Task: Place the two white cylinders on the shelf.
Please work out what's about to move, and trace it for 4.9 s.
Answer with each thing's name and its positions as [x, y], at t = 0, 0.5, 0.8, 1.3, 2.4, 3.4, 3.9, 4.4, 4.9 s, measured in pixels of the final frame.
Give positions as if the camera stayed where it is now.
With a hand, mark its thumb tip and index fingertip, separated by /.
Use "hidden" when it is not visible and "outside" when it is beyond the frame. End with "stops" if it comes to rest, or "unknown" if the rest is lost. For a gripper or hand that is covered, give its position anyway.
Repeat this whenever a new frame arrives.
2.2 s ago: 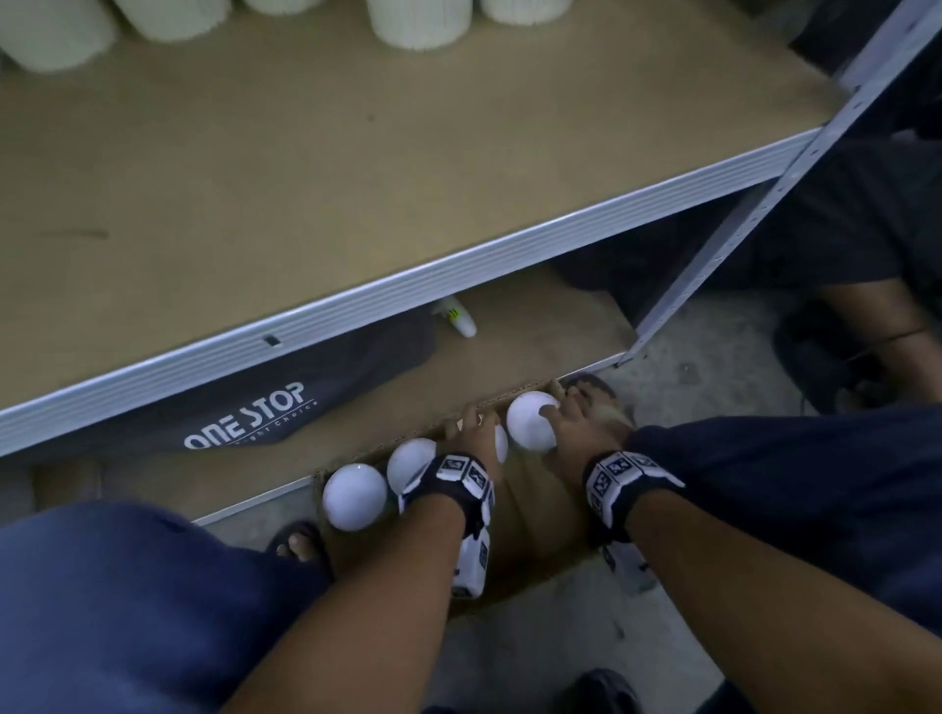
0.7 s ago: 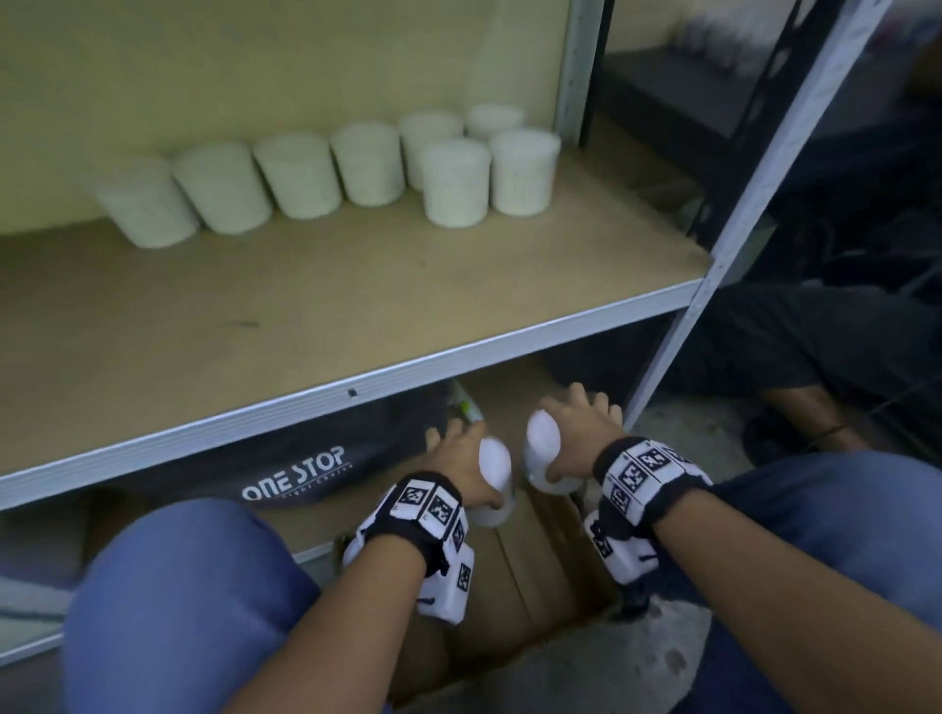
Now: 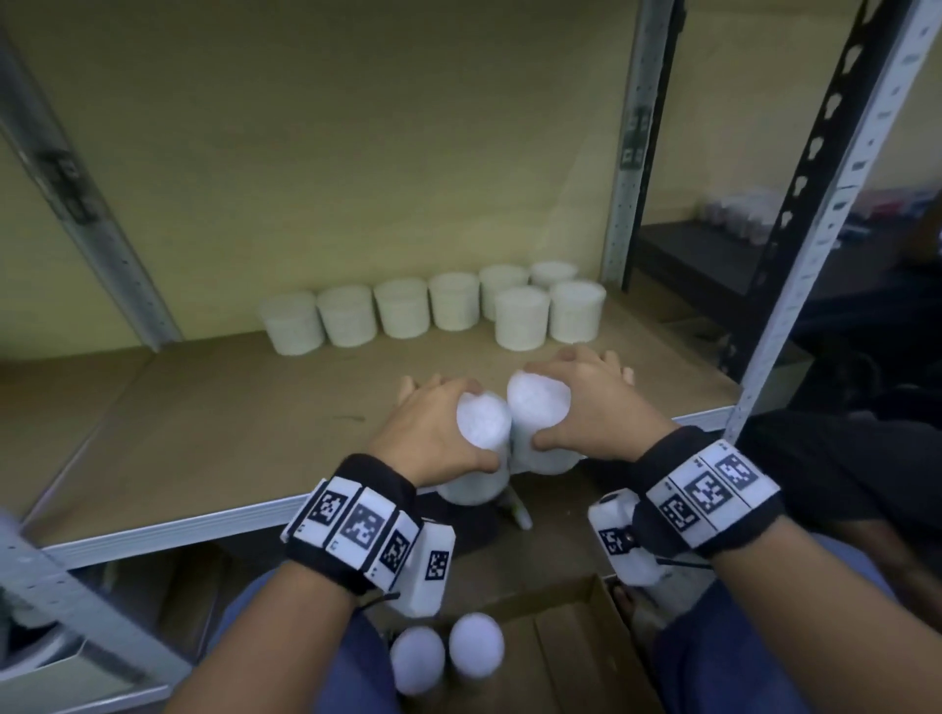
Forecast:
white cylindrical tub: [542, 421] [489, 409] [487, 407] [487, 406] [465, 346] [459, 327] stops
white cylindrical tub: [475, 446] [422, 427] [423, 426] [424, 422] [422, 355] [418, 334] [409, 335] stops
left hand: [503, 461]/[487, 391] [441, 434]/[421, 381] [441, 423]/[429, 381] [418, 413]/[428, 397] [412, 342]/[419, 333] [417, 333]/[414, 308] [418, 416]/[413, 389] [424, 556]/[418, 528] [437, 656]/[427, 629]
right hand: [530, 442]/[518, 366] [474, 422]/[475, 369] [474, 413]/[474, 364] [489, 403]/[480, 387] [465, 333]/[460, 323] [462, 332]/[455, 306] [463, 403]/[454, 381] [466, 542]/[463, 531] [476, 646]/[473, 610]

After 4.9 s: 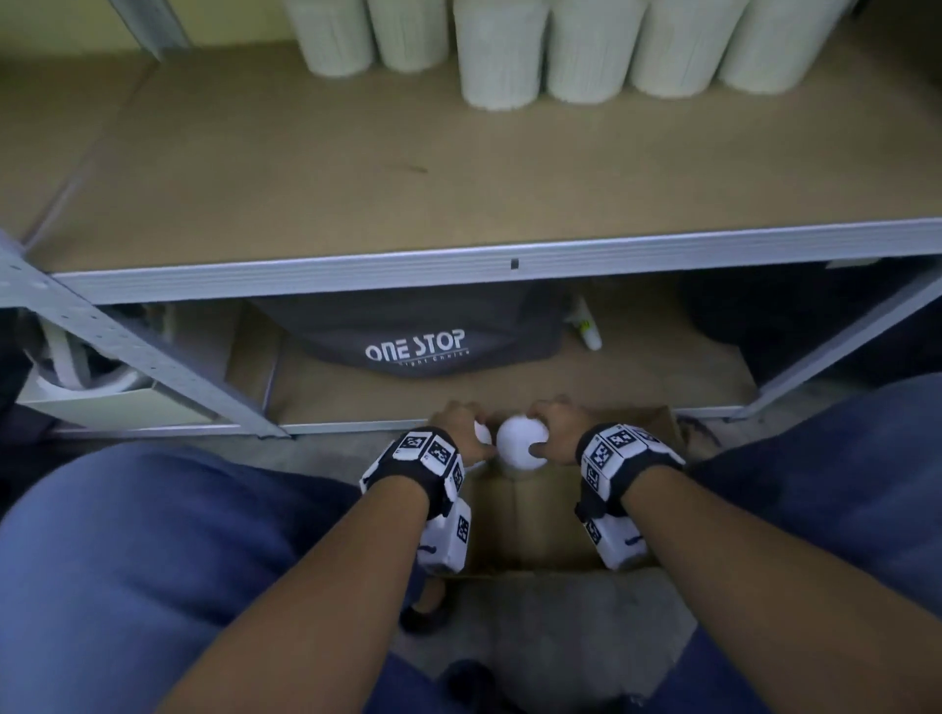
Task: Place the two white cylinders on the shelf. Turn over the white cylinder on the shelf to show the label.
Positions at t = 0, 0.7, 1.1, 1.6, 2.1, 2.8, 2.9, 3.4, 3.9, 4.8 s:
white cylindrical tub: [521, 443] [514, 452] [525, 451] [521, 408] [531, 321] [512, 188] [511, 186] [512, 182] [472, 149] [401, 63]
white cylindrical tub: [477, 439] [481, 455] [483, 453] [480, 406] [452, 342] [420, 207] [419, 202] [417, 192] [384, 163] [334, 78]
left hand: [489, 452]/[480, 425] [490, 474]/[478, 430] [483, 469]/[481, 424] [478, 444]/[478, 377] [467, 381]/[466, 277] [444, 201]/[417, 115] [448, 192]/[418, 112] [430, 160]/[414, 142] [371, 122]/[370, 113] [308, 37]/[310, 34]
right hand: [531, 450]/[531, 417] [506, 471]/[497, 426] [518, 467]/[510, 429] [514, 443]/[505, 387] [514, 366]/[503, 256] [472, 191]/[492, 120] [467, 180]/[491, 120] [514, 169]/[513, 134] [476, 125]/[465, 101] [400, 29]/[392, 15]

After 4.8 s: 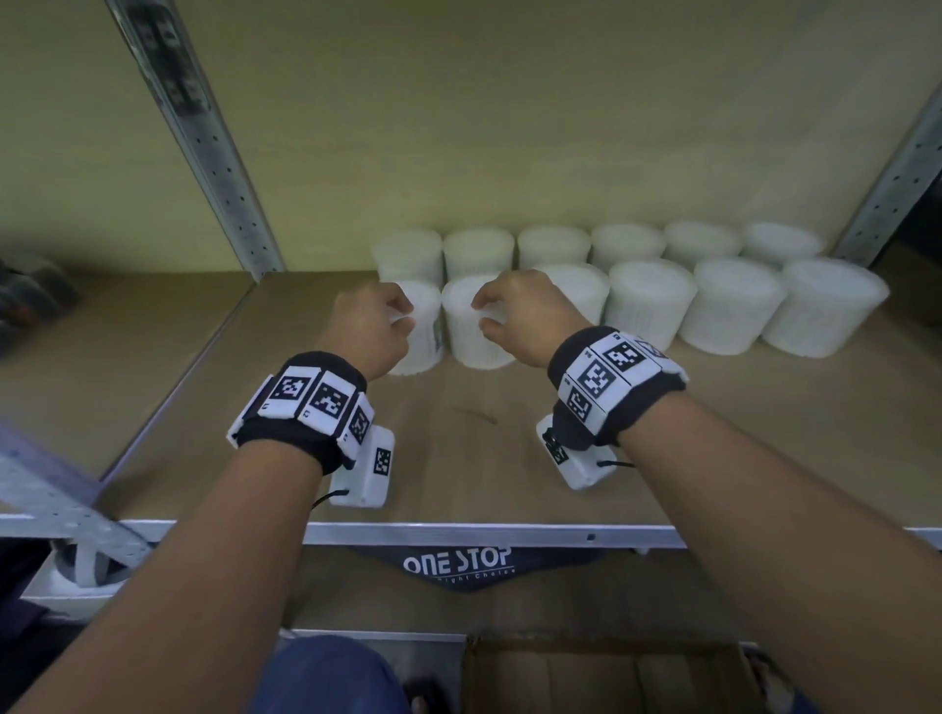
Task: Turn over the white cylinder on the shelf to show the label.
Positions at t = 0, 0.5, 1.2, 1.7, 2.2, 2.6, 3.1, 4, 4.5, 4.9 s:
white cylindrical tub: [415, 327] [414, 314] [400, 308] stops
white cylindrical tub: [824, 306] [824, 306] [824, 306] [811, 308] [796, 315] stops
left hand: [405, 315]/[404, 307] [402, 305]/[403, 296] [608, 245]/[592, 219] [779, 262]/[749, 232] [777, 288]/[744, 262] stops
right hand: [486, 313]/[476, 295] [484, 303]/[471, 285] [717, 251]/[708, 234] [858, 257]/[860, 248] [810, 284]/[822, 264] [821, 287]/[819, 263] [809, 281]/[826, 267] [827, 267]/[825, 248] [811, 284]/[820, 264] [820, 269]/[814, 250]

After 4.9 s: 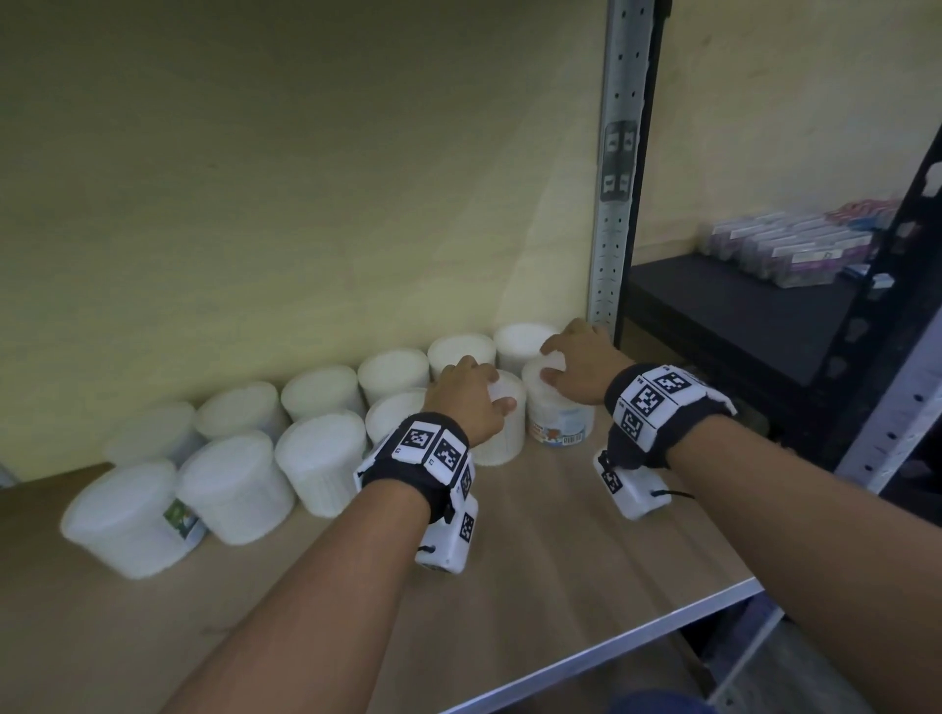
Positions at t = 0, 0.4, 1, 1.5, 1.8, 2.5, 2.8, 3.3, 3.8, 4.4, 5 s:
left hand: [511, 397]/[495, 372] [511, 397]/[495, 372] [511, 397]/[495, 372] [511, 398]/[494, 373] [512, 397]/[495, 373] [483, 407]/[511, 374] [510, 385]/[485, 364] [509, 401]/[499, 366] [514, 380]/[483, 362] [485, 405]/[509, 372] [512, 395]/[496, 368]
right hand: [544, 372]/[544, 351] [542, 384]/[546, 357] [537, 378]/[565, 354] [556, 390]/[549, 358] stops

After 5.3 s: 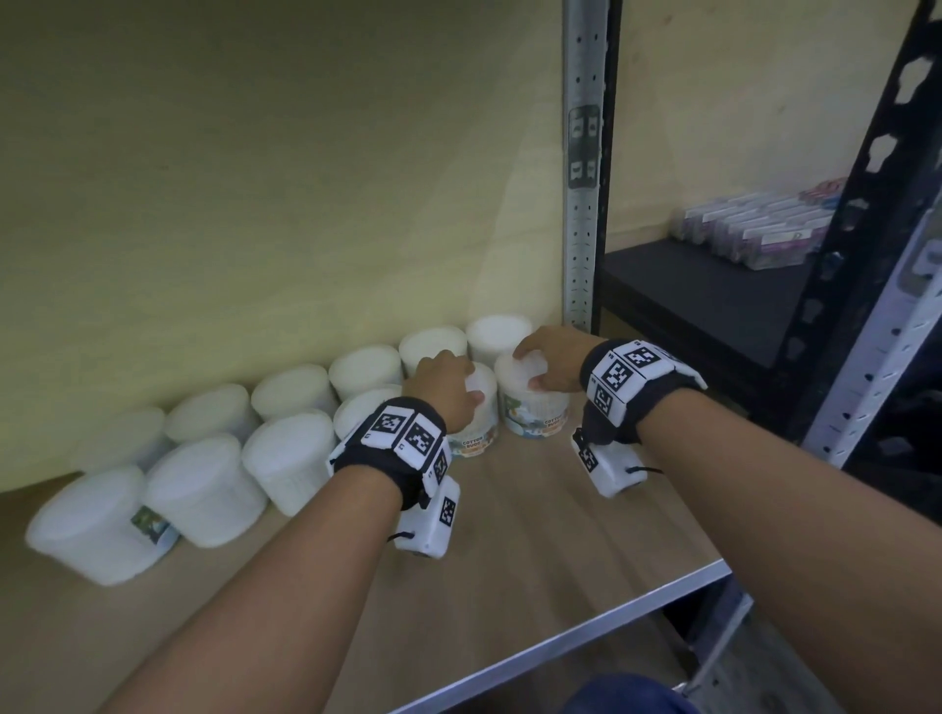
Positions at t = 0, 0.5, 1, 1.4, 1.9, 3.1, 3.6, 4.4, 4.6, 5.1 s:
white cylindrical tub: [356, 412] [356, 412] [356, 412] [356, 412] [356, 412] [372, 438] stops
white cylindrical tub: [290, 459] [290, 459] [290, 459] [290, 459] [290, 459] [308, 465] stops
white cylindrical tub: [533, 395] [559, 430] [629, 505] [651, 526] [645, 524] hidden hidden [610, 467] stops
white cylindrical tub: [468, 414] [486, 450] [537, 525] [554, 549] [547, 548] [517, 560] stops
left hand: [480, 391]/[468, 364] [502, 425]/[489, 393] [557, 494]/[536, 457] [576, 520]/[552, 475] [563, 502]/[543, 451] [311, 440]/[293, 412] stops
right hand: [529, 381]/[519, 351] [555, 413]/[543, 378] [622, 482]/[596, 433] [640, 501]/[613, 448] [639, 494]/[610, 450] [346, 422]/[374, 390] [374, 424]/[364, 393] [359, 421]/[369, 388] [376, 409]/[348, 402] [348, 422]/[373, 386]

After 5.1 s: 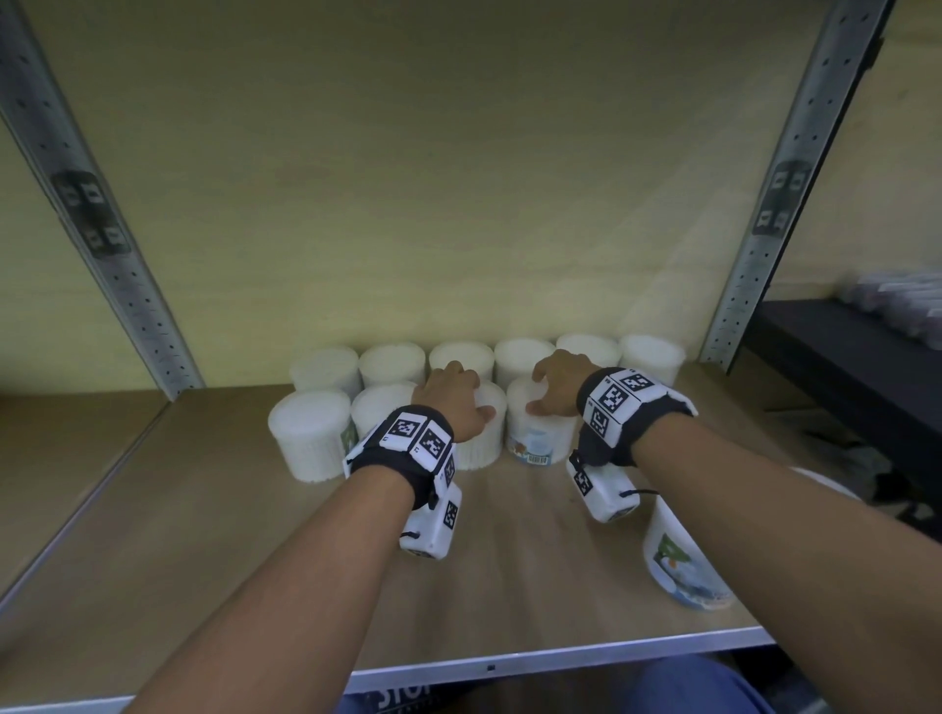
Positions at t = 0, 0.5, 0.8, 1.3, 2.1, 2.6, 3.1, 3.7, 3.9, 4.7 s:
left hand: [491, 408]/[474, 380] [492, 408]/[475, 380] [492, 407]/[475, 380] [492, 407]/[475, 381] [487, 411]/[481, 383] [471, 402]/[486, 377] [496, 406]/[474, 380] [494, 399]/[479, 372] [500, 401]/[469, 378] [494, 408]/[480, 382]
right hand: [525, 399]/[542, 374] [531, 394]/[542, 371] [527, 405]/[542, 372] [553, 407]/[520, 380] [534, 407]/[530, 372] stops

